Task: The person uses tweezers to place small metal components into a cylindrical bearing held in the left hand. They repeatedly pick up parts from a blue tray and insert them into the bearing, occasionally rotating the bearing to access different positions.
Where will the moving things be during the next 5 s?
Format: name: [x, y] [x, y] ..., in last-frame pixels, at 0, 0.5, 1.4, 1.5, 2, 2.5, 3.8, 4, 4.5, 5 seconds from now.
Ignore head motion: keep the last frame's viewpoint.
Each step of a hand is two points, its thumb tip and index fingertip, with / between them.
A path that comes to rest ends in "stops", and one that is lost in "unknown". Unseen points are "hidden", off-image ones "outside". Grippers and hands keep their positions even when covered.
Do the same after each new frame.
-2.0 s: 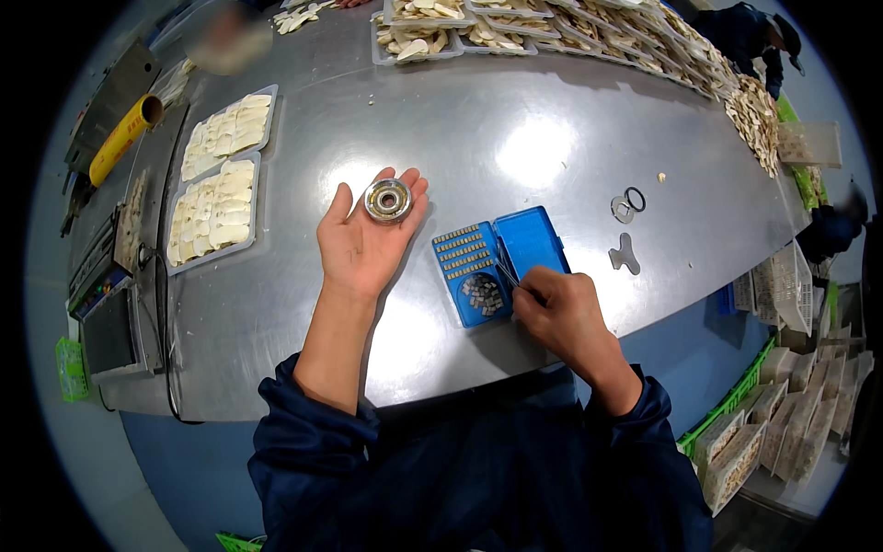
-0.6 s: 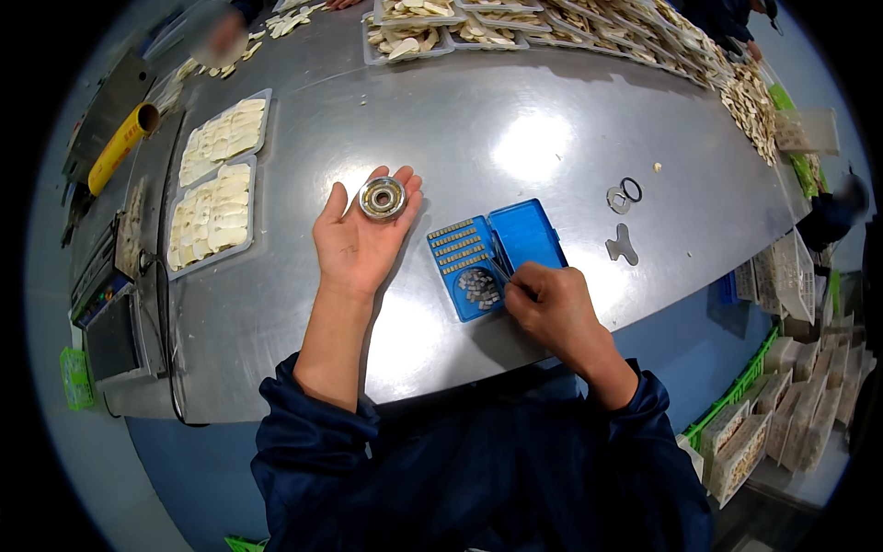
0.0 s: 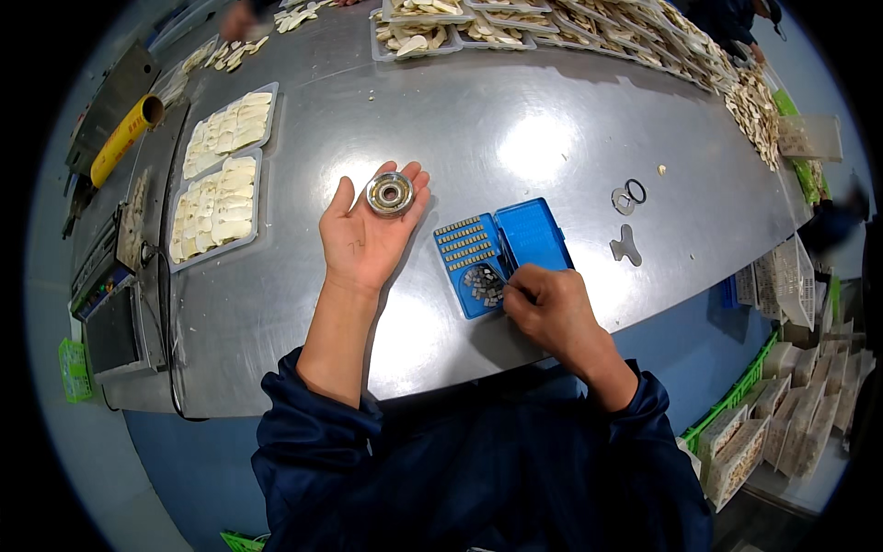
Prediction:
metal tweezers: [509, 282] [507, 281] [505, 281] [505, 281] [506, 280] [518, 264] [535, 249] [536, 248] [516, 237] [517, 231]
right hand: [510, 288]/[523, 298] [506, 288]/[521, 299] [507, 287]/[520, 296] [506, 286]/[519, 296] [510, 286]/[521, 295] [521, 274]/[532, 288] [536, 259]/[532, 271] [536, 260]/[534, 271] [516, 259]/[528, 278] [511, 258]/[520, 271]

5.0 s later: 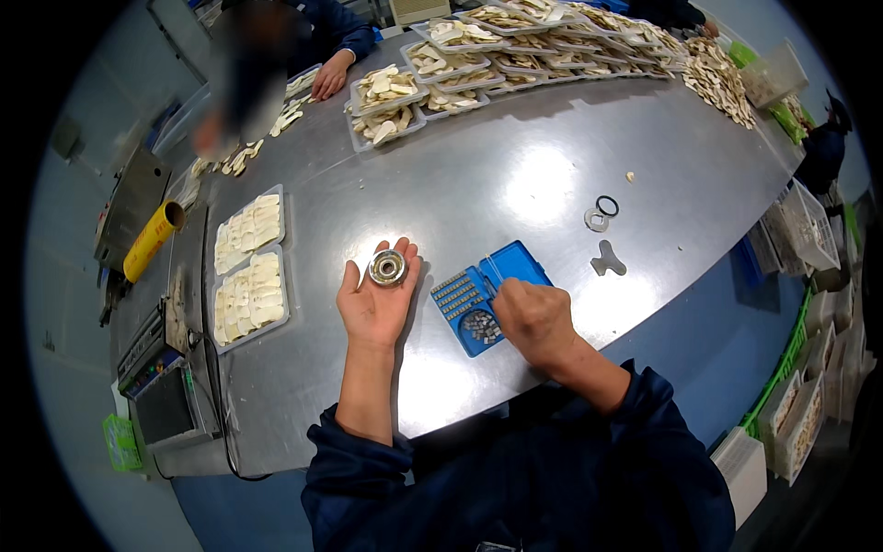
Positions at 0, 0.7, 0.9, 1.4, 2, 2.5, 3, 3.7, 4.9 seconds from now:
metal tweezers: [499, 275] [507, 283] [505, 280] [505, 282] [497, 321] [490, 324] [487, 325] [482, 328] [486, 317]
right hand: [500, 298]/[510, 308] [511, 288]/[523, 301] [509, 286]/[521, 299] [508, 288]/[521, 297] [500, 328]/[513, 335] [496, 334]/[511, 343] [491, 334]/[505, 341] [481, 335]/[497, 340] [492, 327]/[507, 336]

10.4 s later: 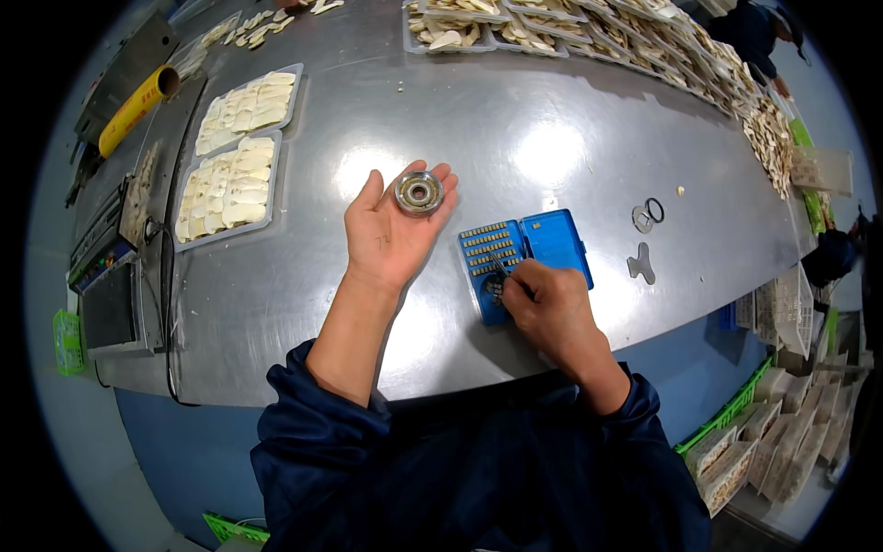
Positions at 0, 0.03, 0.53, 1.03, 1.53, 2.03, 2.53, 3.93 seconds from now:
metal tweezers: [508, 275] [508, 275] [515, 274] [513, 274] [514, 274] [515, 274] [521, 272] [525, 262]
right hand: [511, 283]/[524, 295] [511, 283]/[524, 295] [519, 282]/[532, 294] [516, 281]/[529, 294] [517, 281]/[529, 295] [519, 282]/[527, 291] [523, 280]/[537, 292] [525, 267]/[540, 282]

